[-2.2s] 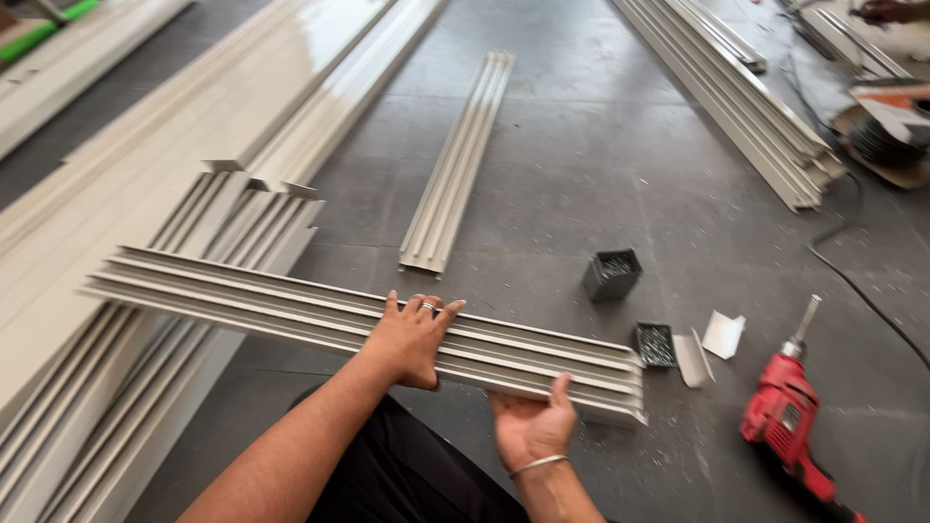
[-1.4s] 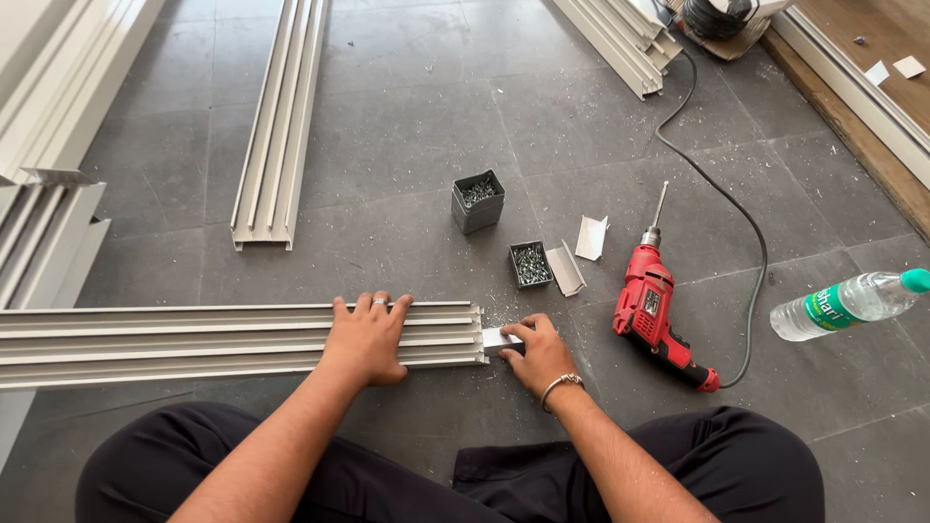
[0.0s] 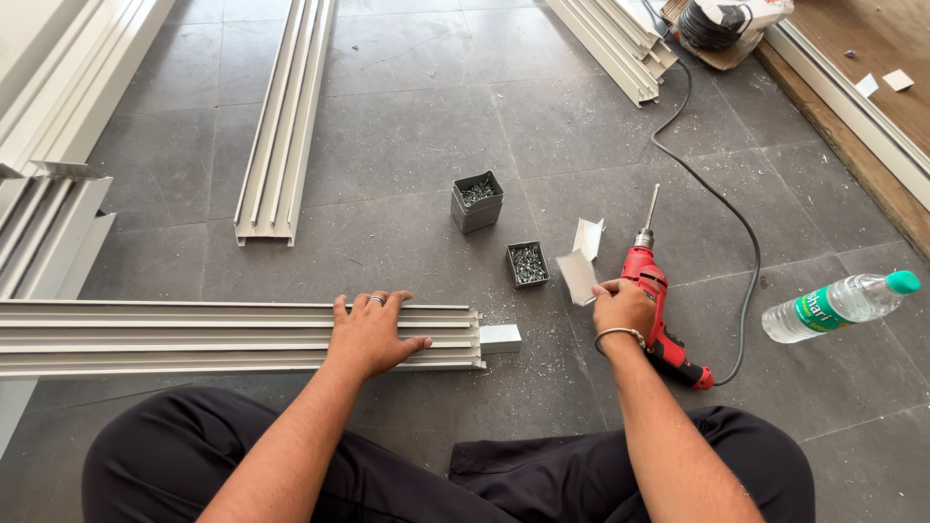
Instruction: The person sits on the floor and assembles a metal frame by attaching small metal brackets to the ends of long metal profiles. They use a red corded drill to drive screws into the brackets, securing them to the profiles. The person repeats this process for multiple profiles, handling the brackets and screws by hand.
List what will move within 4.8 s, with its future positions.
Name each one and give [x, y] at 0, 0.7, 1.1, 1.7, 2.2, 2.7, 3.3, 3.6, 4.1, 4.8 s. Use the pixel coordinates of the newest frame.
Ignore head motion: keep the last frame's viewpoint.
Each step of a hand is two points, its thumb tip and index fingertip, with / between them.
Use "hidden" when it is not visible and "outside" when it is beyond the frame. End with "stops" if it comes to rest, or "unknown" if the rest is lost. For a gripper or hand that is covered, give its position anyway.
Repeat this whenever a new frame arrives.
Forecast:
small metal angle bracket: [577, 276] [454, 307] [465, 323] [457, 314] [483, 349] [483, 335] [483, 333] [488, 327] [486, 326] [496, 327]
left hand: [428, 344]/[405, 293] [456, 295]/[458, 300] [468, 311]/[471, 314] [458, 300]/[465, 310] [471, 324]/[465, 318] [476, 333]/[469, 320] [467, 315]/[467, 320] [448, 297]/[451, 306] [477, 326]/[461, 326] [459, 311]/[470, 313]
right hand: [597, 287]/[603, 289] [488, 337]/[481, 311] [501, 342]/[491, 327] [500, 319]/[497, 312] [489, 333]/[494, 322] [493, 337]/[496, 326] [495, 335]/[499, 326] [501, 326]/[506, 317] [495, 327]/[498, 319] [508, 325]/[509, 316]

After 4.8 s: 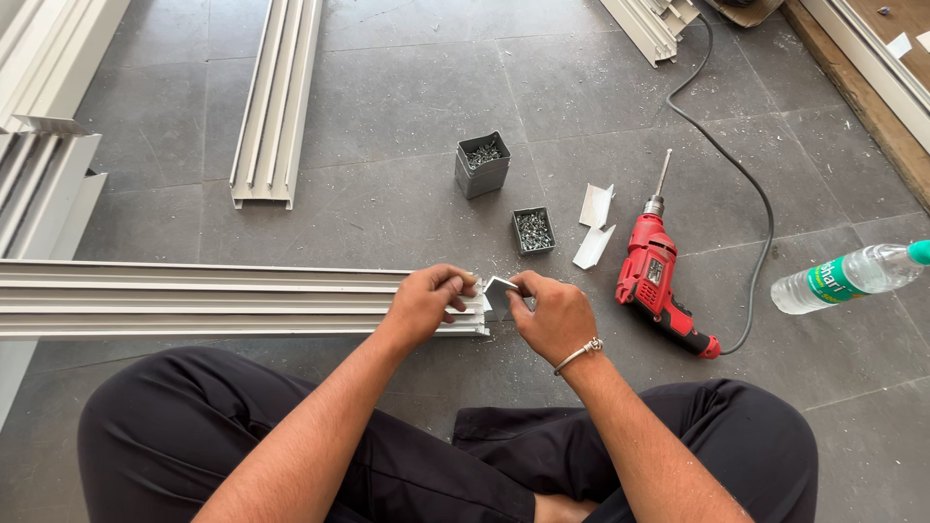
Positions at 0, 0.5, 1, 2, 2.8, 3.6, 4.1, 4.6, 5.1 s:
small metal angle bracket: [500, 293] [485, 303] [484, 299] [493, 293] [492, 296] [488, 297] [488, 298] [484, 300] [507, 318]
left hand: [461, 280]/[472, 281] [470, 294]/[483, 301] [472, 293]/[477, 299] [481, 298]/[470, 294] [476, 297]/[476, 293] [474, 298]/[470, 295] [460, 281]/[470, 287] [461, 283]/[455, 284] [486, 297]/[473, 293]
right hand: [511, 293]/[512, 284] [492, 304]/[490, 295] [493, 299]/[492, 290] [504, 294]/[505, 280] [502, 298]/[501, 284] [497, 303]/[497, 287] [498, 302]/[498, 286] [495, 303]/[495, 290] [505, 299]/[510, 290]

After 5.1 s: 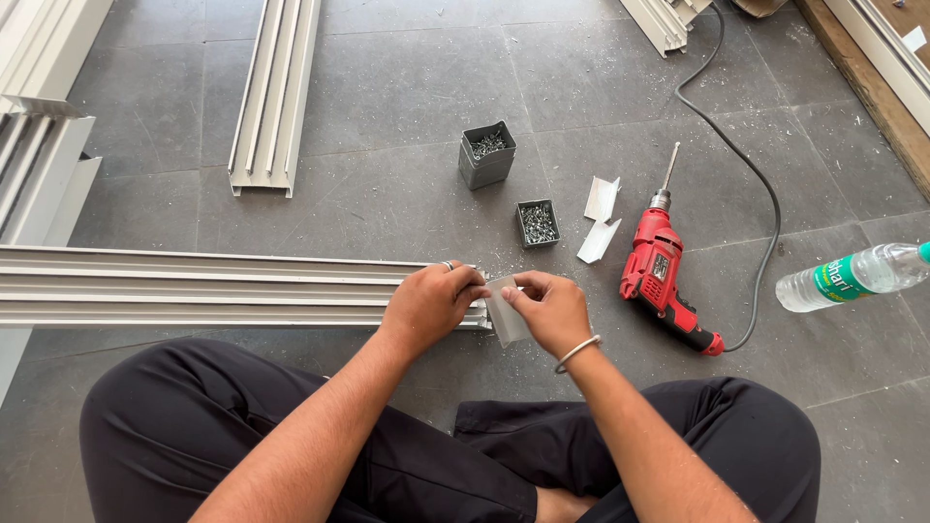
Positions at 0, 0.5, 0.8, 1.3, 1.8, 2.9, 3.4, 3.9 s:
long grooved metal profile: [240, 289] [250, 291] [242, 292] [247, 287] [252, 295] [253, 303] stops
small metal angle bracket: [507, 311] [525, 286] [518, 270] [522, 290] [524, 305] [494, 309] [490, 313] [500, 315]
left hand: [487, 289]/[474, 285] [469, 331]/[462, 248] [436, 327]/[450, 259] [438, 324]/[451, 253] [441, 331]/[456, 259] [436, 343]/[453, 270] [453, 353]/[455, 270] [497, 359]/[492, 277]
right hand: [506, 292]/[511, 282] [526, 290]/[534, 273] [520, 281]/[531, 283] [521, 300]/[533, 304] [522, 303]/[539, 305] [487, 307]/[492, 306] [530, 307]/[530, 291] [514, 322]/[511, 303]

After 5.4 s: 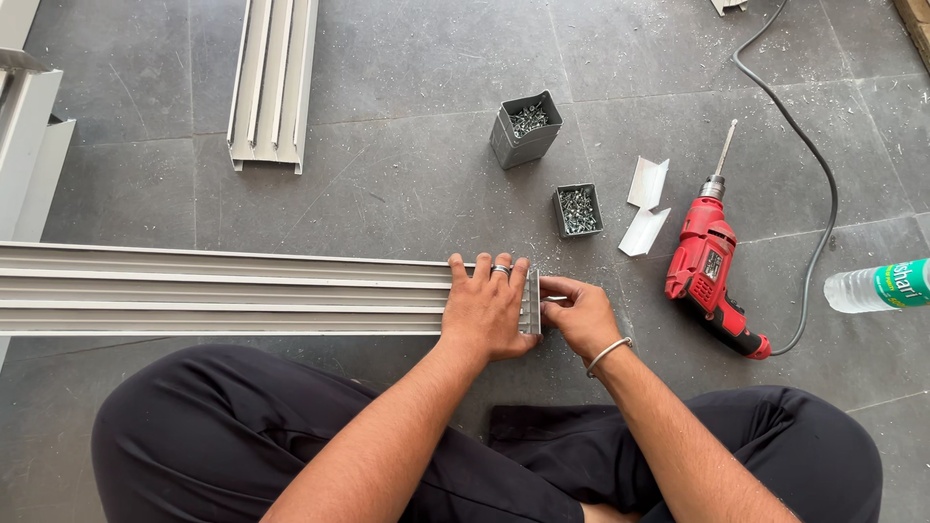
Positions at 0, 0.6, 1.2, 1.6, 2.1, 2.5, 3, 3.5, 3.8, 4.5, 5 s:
long grooved metal profile: [264, 293] [263, 294] [269, 303] [269, 301] [260, 299] [256, 296] [258, 296] [263, 294] [265, 294] [274, 308] [273, 311]
small metal angle bracket: [532, 301] [526, 302] [524, 308] [514, 308] [506, 308] [500, 304] [497, 304] [491, 305] [488, 303] [480, 314] [479, 317]
red corded drill: [706, 263] [706, 263] [706, 263] [706, 263] [706, 263] [706, 263] [706, 263] [685, 277] [690, 319] [710, 341] [710, 341]
small metal screw: hidden hidden hidden hidden hidden hidden [572, 211] [598, 196] [614, 187] [648, 167] [638, 177]
left hand: [530, 339]/[518, 258] [527, 340]/[514, 260] [519, 352]/[517, 262] [520, 345]/[509, 264] [512, 342]/[503, 264] [505, 340]/[498, 264] [506, 339]/[495, 263] [498, 336]/[488, 263] [499, 336]/[487, 261] [489, 347]/[483, 268] [487, 352]/[480, 274]
right hand: [542, 304]/[534, 278] [538, 305]/[529, 279] [528, 311]/[523, 288] [528, 299]/[519, 283] [557, 212]/[558, 212] [547, 214]/[544, 212] [570, 198]/[574, 202] [649, 218]/[647, 211] [641, 273]/[639, 268] [645, 165]/[643, 158] [627, 175]/[625, 170]

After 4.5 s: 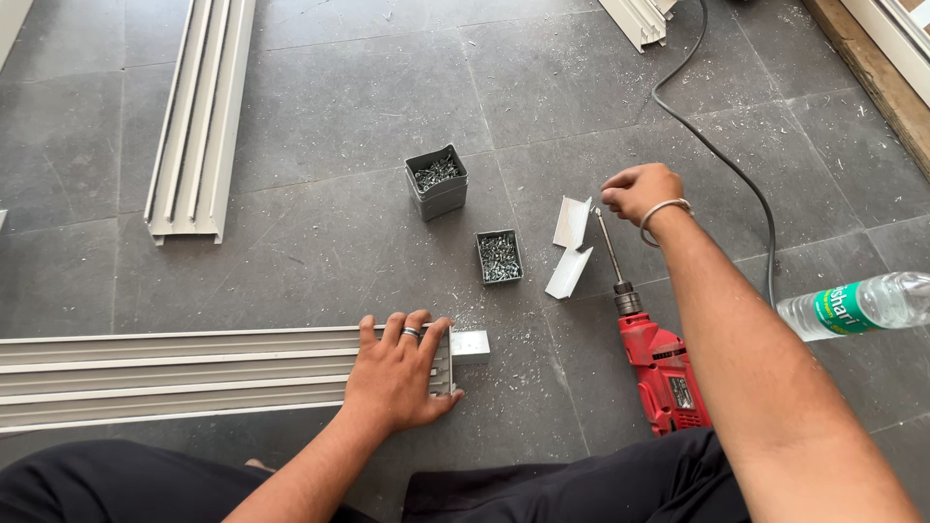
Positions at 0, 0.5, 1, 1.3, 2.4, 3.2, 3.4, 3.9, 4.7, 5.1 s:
long grooved metal profile: [225, 373] [224, 377] [235, 366] [249, 353] [238, 345] [212, 346] [230, 347] [245, 353] [253, 357] [256, 369]
small metal angle bracket: [443, 362] [443, 362] [442, 360] [440, 356] [438, 357] [451, 354] [454, 351] [459, 356] [461, 358] [469, 360]
red corded drill: [667, 382] [667, 382] [667, 382] [667, 382] [663, 357] outside [843, 297] [690, 320] [479, 359] [517, 357]
small metal screw: [600, 200] [593, 210] [599, 199] [599, 199] [593, 196] [536, 263] [519, 283] [475, 335] hidden hidden
left hand: [454, 396]/[444, 314] [452, 402]/[442, 320] [457, 391]/[441, 313] [452, 379]/[436, 302] [448, 375]/[431, 293] [478, 374]/[457, 287] [486, 378]/[460, 287] [497, 382]/[474, 294] [502, 384]/[487, 302] [514, 398]/[505, 310]
right hand: [605, 196]/[602, 189] [590, 207]/[587, 202] [669, 328]/[654, 288] [700, 421]/[677, 319] [668, 394]/[661, 349] [928, 307]/outside outside/[894, 248] [752, 341]/[744, 269] [644, 386]/[580, 290] [733, 404]/[595, 321]

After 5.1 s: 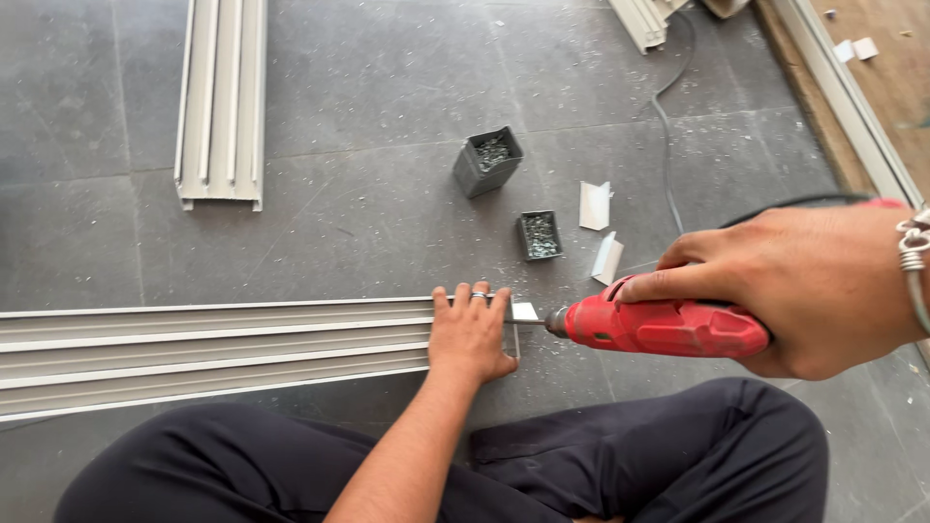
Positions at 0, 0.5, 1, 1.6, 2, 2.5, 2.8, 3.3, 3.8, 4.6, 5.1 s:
long grooved metal profile: [256, 347] [262, 353] [266, 354] [260, 345] [262, 338] [237, 340] [266, 343] stops
red corded drill: [661, 320] [668, 329] [668, 322] [656, 316] [754, 248] [629, 263] [636, 248] [604, 251] [594, 245] [556, 277] [557, 286]
small metal screw: hidden hidden hidden hidden hidden hidden hidden hidden [446, 189] [344, 186] [344, 209]
left hand: [511, 368]/[501, 287] [525, 384]/[514, 301] [526, 386]/[514, 303] [522, 373]/[507, 285] [508, 360]/[471, 272] [478, 348]/[450, 275] [495, 349]/[462, 260] [473, 246]/[476, 235] [445, 184]/[444, 182] [335, 176]/[351, 182] [343, 196]/[353, 206]
right hand: [748, 359]/[623, 295] [783, 344]/[632, 319] [808, 305]/[647, 329] [785, 302]/[627, 313] [778, 305]/[765, 214] [653, 278]/[625, 258] [663, 269]/[629, 239] [631, 267]/[596, 246] [623, 268]/[586, 253] [589, 300]/[552, 264] [589, 310]/[555, 266]

